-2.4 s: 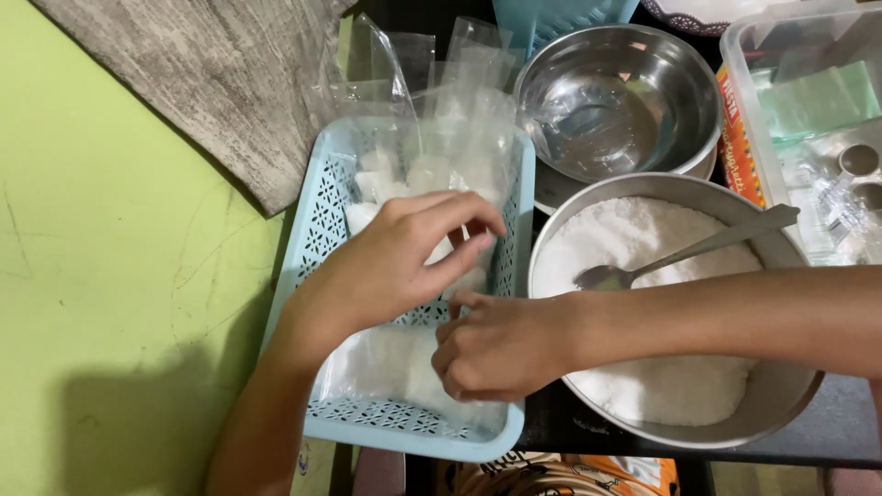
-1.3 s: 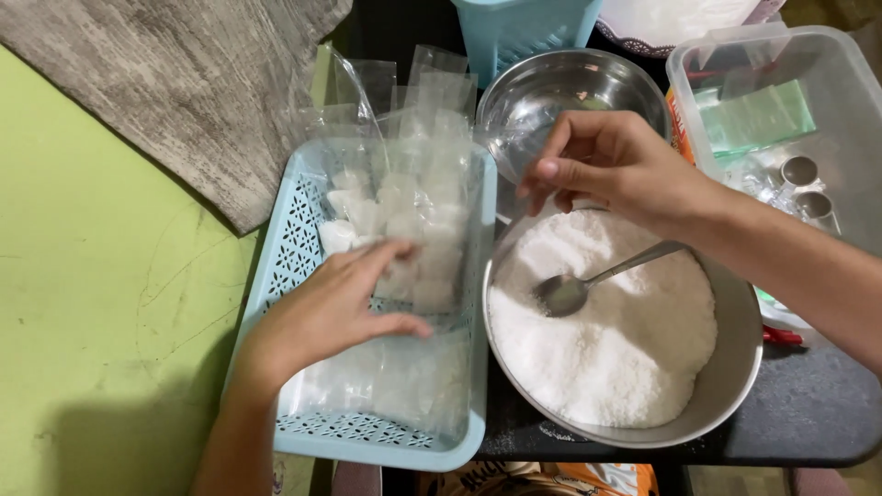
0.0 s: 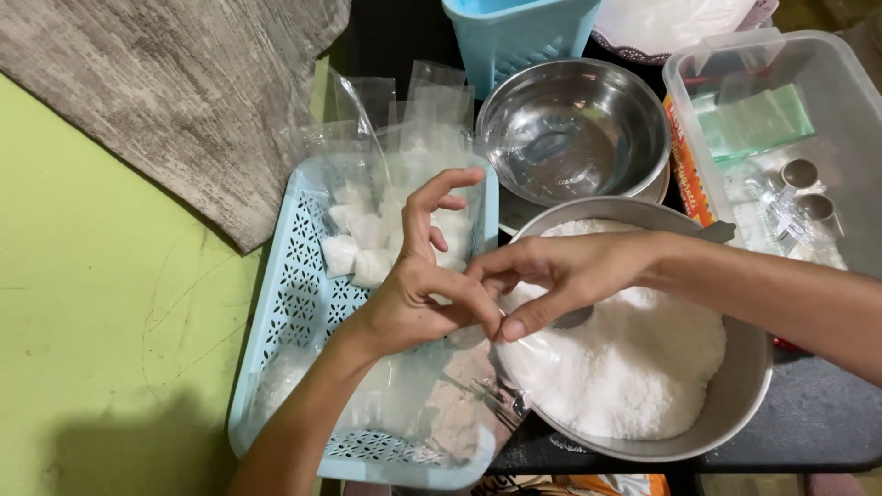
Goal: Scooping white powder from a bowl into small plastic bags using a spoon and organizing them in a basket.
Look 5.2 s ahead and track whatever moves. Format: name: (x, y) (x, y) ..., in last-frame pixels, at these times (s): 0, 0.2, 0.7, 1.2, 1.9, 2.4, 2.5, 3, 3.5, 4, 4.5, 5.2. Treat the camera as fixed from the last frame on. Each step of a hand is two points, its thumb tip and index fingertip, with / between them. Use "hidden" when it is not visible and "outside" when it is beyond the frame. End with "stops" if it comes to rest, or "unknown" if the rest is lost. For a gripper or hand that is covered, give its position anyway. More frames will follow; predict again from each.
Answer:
metal spoon: (631, 276) (631, 276) (631, 276) (631, 276) (631, 276) (631, 276) (631, 276) (631, 276) (631, 276) (631, 276) (631, 276) (637, 223)
small clear plastic bag: (499, 365) (500, 344) (491, 255) (475, 252) (498, 257) (500, 266) (500, 269) (504, 265) (506, 261) (502, 257) (510, 283) (522, 287)
left hand: (510, 307)/(502, 335) (502, 327)/(496, 344) (477, 279)/(474, 239) (466, 296)/(452, 226) (495, 257)/(495, 261) (493, 262)/(495, 262) (496, 263)/(495, 262) (500, 260)/(499, 261) (495, 258)/(496, 260) (497, 263)/(495, 263) (506, 275)/(501, 269) (513, 281)/(509, 269)
right hand: (505, 337)/(469, 323) (517, 328)/(525, 315) (520, 227)/(519, 204) (519, 244)/(516, 237) (525, 252)/(530, 248) (528, 252)/(522, 251) (528, 257)/(513, 263) (534, 271)/(508, 250) (529, 245)/(524, 244) (531, 239)/(534, 244) (549, 285)/(535, 256) (665, 232)/(640, 233)

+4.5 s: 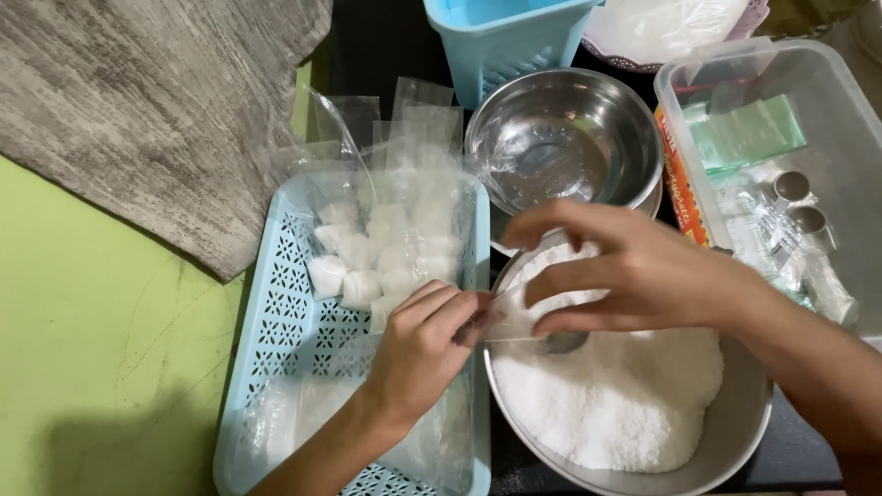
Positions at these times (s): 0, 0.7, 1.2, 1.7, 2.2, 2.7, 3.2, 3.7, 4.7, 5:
metal spoon: (582, 335) (633, 255) (588, 324) (628, 311) (629, 311) (626, 317) (688, 286) (600, 296) (615, 315) (623, 319)
left hand: (494, 310)/(489, 304) (502, 317)/(498, 304) (503, 318)/(500, 302) (505, 320)/(501, 303) (504, 319)/(500, 306) (505, 320)/(501, 305) (503, 319)/(500, 306) (495, 327)/(497, 292) (512, 333)/(499, 287) (512, 331)/(501, 287)
right hand: (540, 327)/(524, 296) (660, 258)/(634, 259) (599, 316)/(585, 315) (633, 310)/(627, 309) (639, 306)/(636, 303) (631, 309)/(622, 308) (705, 281)/(686, 268) (625, 270)/(607, 274) (623, 308)/(605, 304) (639, 313)/(620, 310)

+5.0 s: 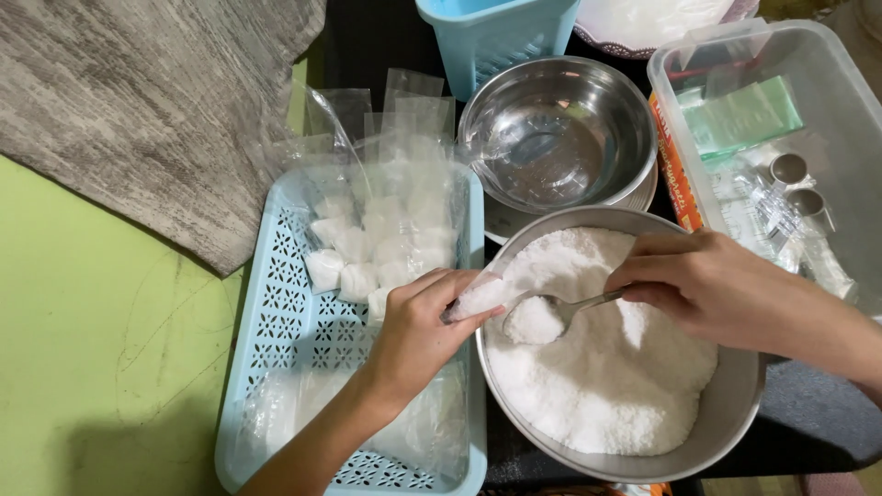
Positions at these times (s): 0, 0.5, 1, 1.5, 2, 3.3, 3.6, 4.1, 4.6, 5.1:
metal spoon: (606, 296) (646, 231) (544, 252) (605, 249) (592, 288) (547, 241) (636, 234) (594, 300) (608, 302) (659, 232)
right hand: (629, 294)/(610, 292) (675, 233)/(662, 219) (597, 226)/(568, 236) (654, 256)/(612, 243) (610, 285)/(590, 285) (598, 215)/(579, 225) (692, 231)/(646, 223) (611, 297)/(589, 295) (632, 301)/(605, 298) (684, 234)/(668, 225)

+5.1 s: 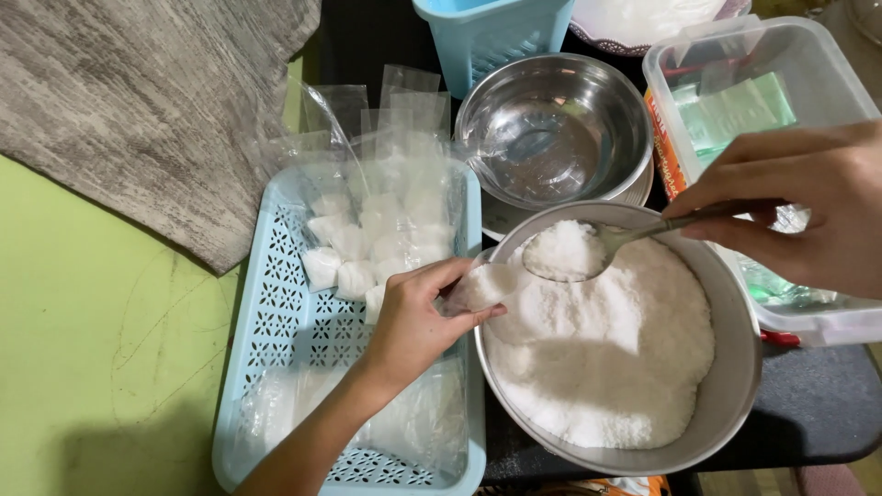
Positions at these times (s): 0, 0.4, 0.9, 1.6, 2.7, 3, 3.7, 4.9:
metal spoon: (653, 227) (558, 249) (554, 246) (607, 289) stops
small clear plastic bag: (484, 285) (478, 294) (479, 287) (482, 282) (448, 293) (440, 297) (445, 248) (461, 249)
left hand: (505, 316)/(490, 271) (507, 318)/(492, 270) (506, 315)/(494, 272) (500, 315)/(484, 249) (458, 252)/(480, 265) (464, 268)/(468, 254) (470, 276)/(456, 247) (492, 300)/(483, 259)
right hand: (678, 229)/(662, 221) (589, 241)/(570, 239) (611, 198)/(598, 236) (615, 291)/(599, 269) (459, 256)/(470, 250) (466, 240)/(473, 242) (464, 230)/(478, 238) (462, 225)/(461, 240)

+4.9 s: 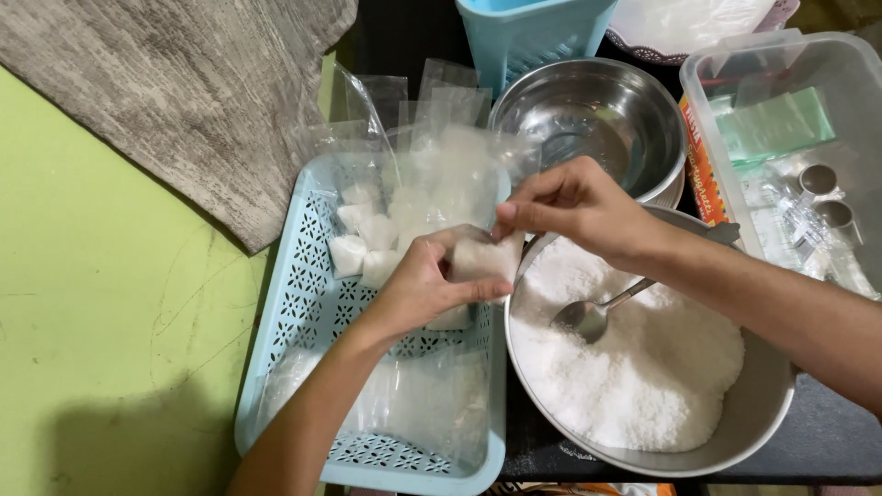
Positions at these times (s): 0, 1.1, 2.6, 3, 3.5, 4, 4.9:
small clear plastic bag: (493, 240) (483, 273) (501, 229) (504, 222) (519, 236) (517, 222) (469, 257)
left hand: (522, 292)/(513, 252) (497, 258)/(497, 252) (514, 266)/(513, 266) (506, 265)/(507, 266) (493, 244)/(507, 239) (480, 228)/(504, 234) (386, 257)/(394, 243)
right hand: (497, 215)/(494, 231) (486, 249)/(487, 237) (526, 153)/(501, 196) (529, 155)/(512, 200) (495, 227)/(497, 223) (525, 144)/(522, 159) (467, 244)/(477, 251)

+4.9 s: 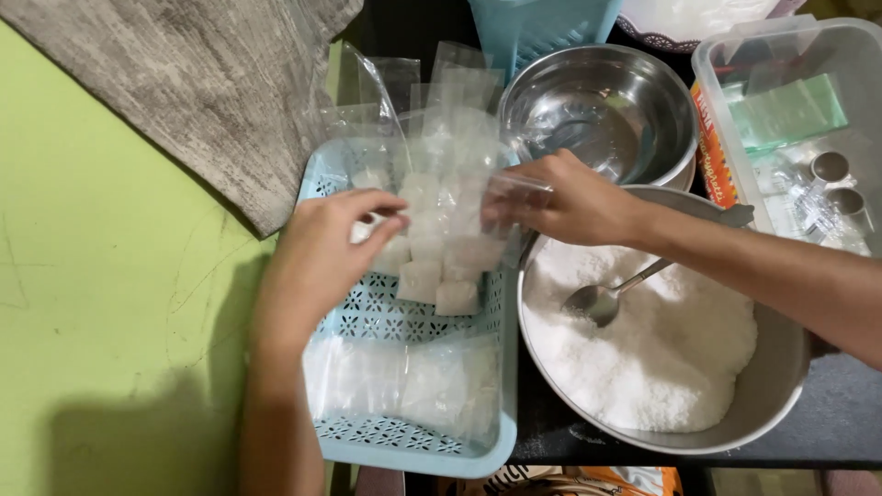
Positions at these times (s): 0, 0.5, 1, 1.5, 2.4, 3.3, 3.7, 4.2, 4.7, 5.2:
small clear plastic bag: (491, 227) (355, 237) (359, 252) stops
small clear plastic bag: hidden hidden hidden (427, 380) (480, 261) (453, 251) (478, 243) (493, 247) stops
left hand: (405, 231)/(411, 219) (237, 177)/(238, 176) (370, 243)/(380, 243) (415, 257)/(425, 251) (473, 270)/(466, 223) (434, 221)/(461, 195) (454, 268)/(490, 226) (512, 262)/(485, 196) (515, 249)/(502, 245) (513, 244)/(498, 247)
right hand: (486, 219)/(495, 227) (353, 209)/(348, 216) (427, 255)/(417, 230) (438, 364)/(401, 328) (506, 226)/(508, 226) (505, 245)/(486, 189) (504, 234)/(496, 234) (505, 226)/(505, 200) (510, 231)/(516, 213) (506, 233)/(510, 223)

